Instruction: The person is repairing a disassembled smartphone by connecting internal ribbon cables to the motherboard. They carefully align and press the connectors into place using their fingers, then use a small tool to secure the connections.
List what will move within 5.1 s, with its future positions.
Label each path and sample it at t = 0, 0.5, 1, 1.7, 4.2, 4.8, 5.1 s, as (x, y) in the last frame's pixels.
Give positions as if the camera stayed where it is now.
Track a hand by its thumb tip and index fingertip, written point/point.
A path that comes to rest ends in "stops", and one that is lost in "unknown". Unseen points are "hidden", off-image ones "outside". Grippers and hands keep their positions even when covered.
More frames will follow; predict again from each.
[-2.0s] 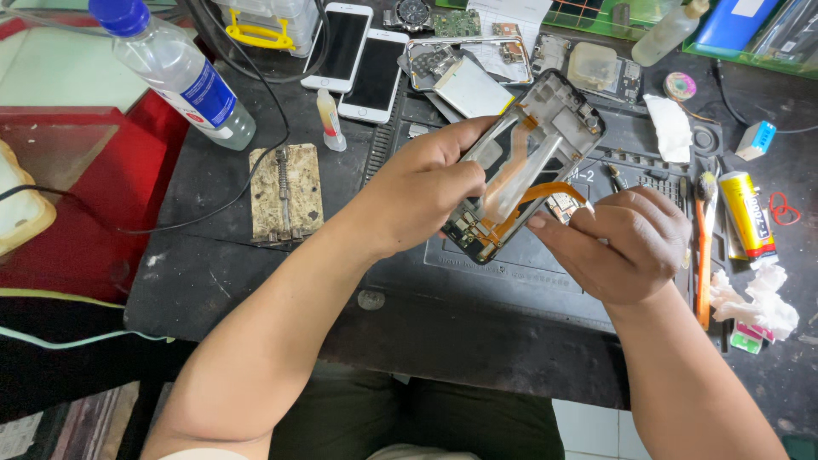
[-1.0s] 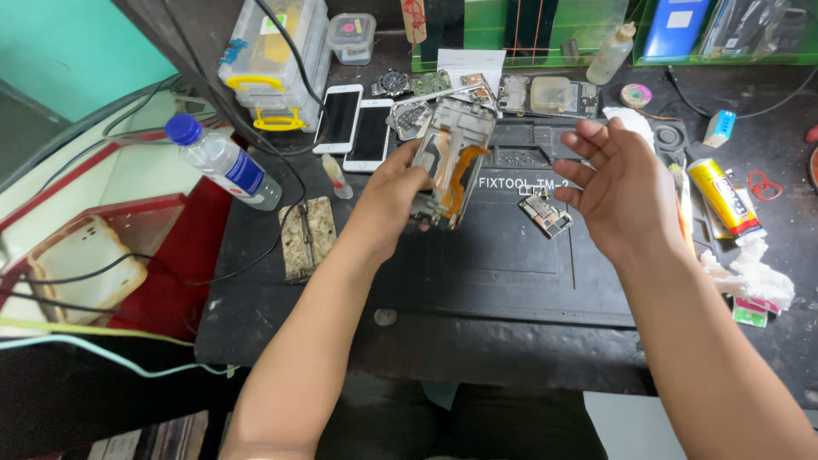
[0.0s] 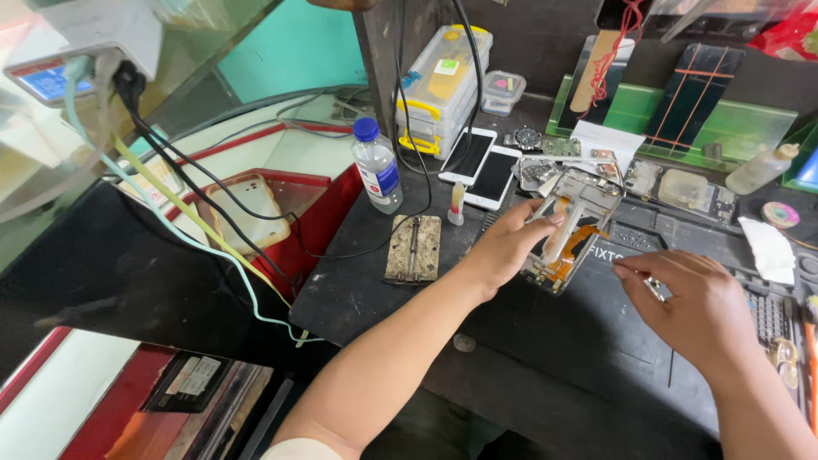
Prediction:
opened smartphone frame with orange ribbon cables: (571, 230) (590, 250) (593, 247) (610, 248) (574, 209) (612, 249) (628, 251)
left hand: (560, 220)/(552, 209) (584, 250)/(583, 225) (581, 253)/(588, 218) (581, 266)/(592, 229) (558, 220)/(568, 196) (585, 250)/(592, 233) (608, 255)/(607, 233)
right hand: (627, 282)/(621, 274) (613, 290)/(597, 290) (610, 287)/(601, 280) (614, 285)/(612, 285) (738, 267)/(727, 248) (640, 279)/(621, 267) (655, 278)/(644, 273)

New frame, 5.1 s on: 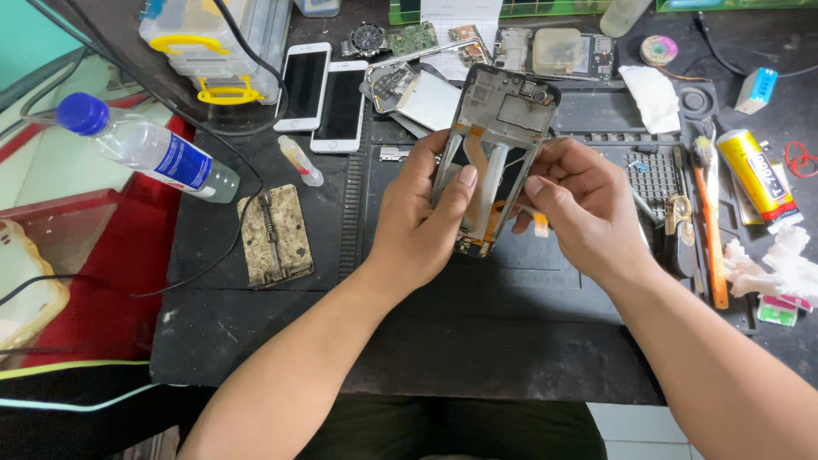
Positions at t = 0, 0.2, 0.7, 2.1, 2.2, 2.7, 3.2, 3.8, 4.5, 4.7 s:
opened smartphone frame with orange ribbon cables: (495, 161) (497, 160) (497, 164) (500, 166) (495, 167) (483, 174) (476, 176) (470, 178) (467, 159) (455, 135)
left hand: (469, 179)/(467, 144) (470, 184)/(464, 144) (473, 185)/(468, 146) (473, 188)/(476, 148) (472, 183)/(476, 143) (453, 173)/(469, 144) (452, 179)/(450, 136) (450, 180)/(453, 138) (446, 164)/(447, 124) (443, 162)/(443, 122)
right hand: (532, 184)/(520, 180) (532, 184)/(528, 185) (535, 181)/(524, 189) (536, 191)/(524, 198) (536, 180)/(522, 199) (519, 190)/(527, 195) (524, 188)/(514, 199) (520, 176)/(522, 188) (535, 167)/(554, 162) (550, 159)/(539, 160)

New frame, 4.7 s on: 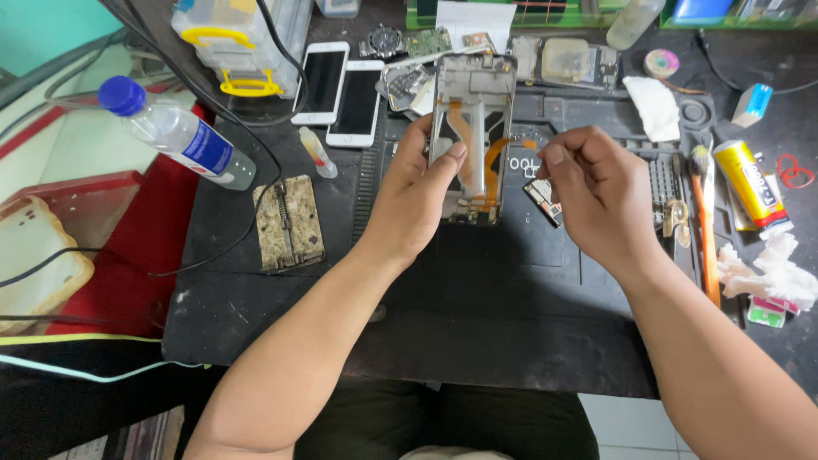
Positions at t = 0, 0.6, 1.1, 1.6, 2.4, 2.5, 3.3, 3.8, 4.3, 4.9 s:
opened smartphone frame with orange ribbon cables: (472, 139) (485, 142) (519, 157) (530, 167) (511, 189) (504, 185) (509, 171) (500, 158) (466, 157) (456, 161)
left hand: (460, 163)/(461, 127) (476, 190)/(463, 127) (490, 213)/(509, 139) (493, 221)/(524, 152) (524, 223)/(490, 174) (520, 221)/(486, 173) (510, 197)/(496, 165) (485, 176)/(496, 157) (458, 184)/(470, 133) (451, 209)/(472, 154)
right hand: (558, 166)/(548, 167) (517, 197)/(525, 157) (528, 180)/(526, 169) (545, 168)/(533, 179) (527, 193)/(521, 189) (528, 190)/(519, 186) (512, 194)/(516, 188) (522, 181)/(524, 154) (515, 191)/(530, 173) (498, 207)/(499, 198)

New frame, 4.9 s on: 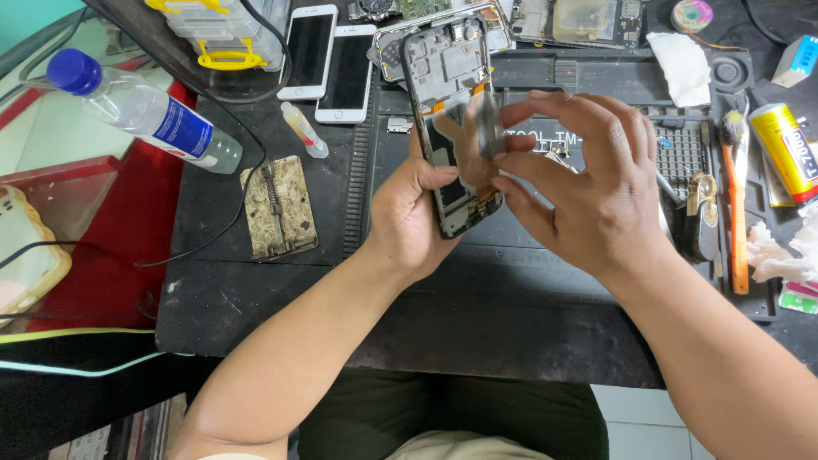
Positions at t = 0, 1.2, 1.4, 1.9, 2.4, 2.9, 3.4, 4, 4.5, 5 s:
opened smartphone frame with orange ribbon cables: (455, 126) (457, 133) (454, 133) (406, 106) (390, 95) (338, 71) (311, 68) (291, 68) (286, 57) (267, 55)
flat silver phone battery with green sticker: (449, 72) (449, 72) (449, 72) (449, 72) (449, 72) (449, 72) (449, 72) (449, 72) (433, 66) (432, 51)
left hand: (450, 182)/(474, 118) (444, 182)/(482, 136) (435, 170)/(495, 121) (383, 136)/(444, 83) (364, 125)/(429, 74) (312, 107)/(384, 46) (281, 103)/(351, 32) (262, 98)/(330, 24) (261, 95)/(323, 19) (238, 87)/(293, 3)
right hand: (503, 179)/(504, 168) (513, 182)/(513, 124) (510, 184)/(518, 119) (611, 140)/(623, 138) (744, 35)/(748, 80) (671, 66)/(679, 103) (662, 72)/(676, 104) (640, 79)/(655, 99) (439, 105)/(452, 62) (436, 96)/(447, 26)

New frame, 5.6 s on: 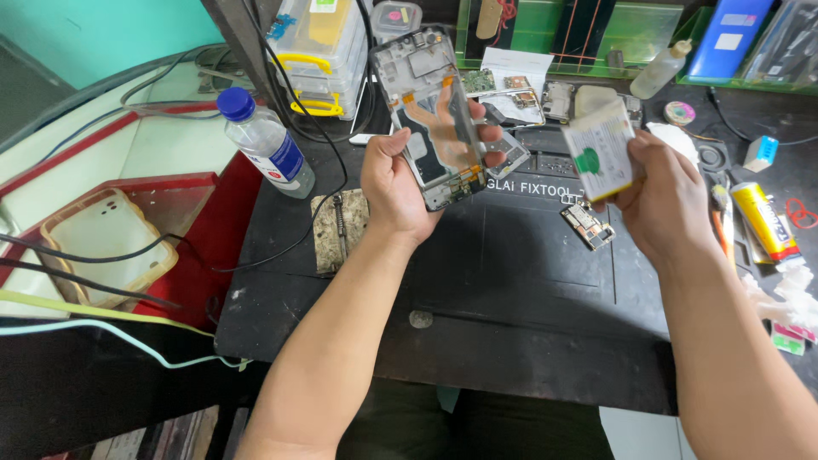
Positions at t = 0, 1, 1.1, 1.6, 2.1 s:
opened smartphone frame with orange ribbon cables: (429, 118) (437, 123) (458, 133) (504, 175) (509, 176)
flat silver phone battery with green sticker: (602, 151) (629, 165) (621, 160) (548, 193) (549, 193)
left hand: (408, 143)/(469, 99) (416, 150)/(453, 94) (434, 157)/(479, 110) (478, 192)/(501, 157) (486, 198)/(505, 145)
right hand: (637, 150)/(619, 142) (639, 190)/(643, 149) (629, 187)/(645, 153) (562, 217)/(572, 185) (559, 216)/(576, 194)

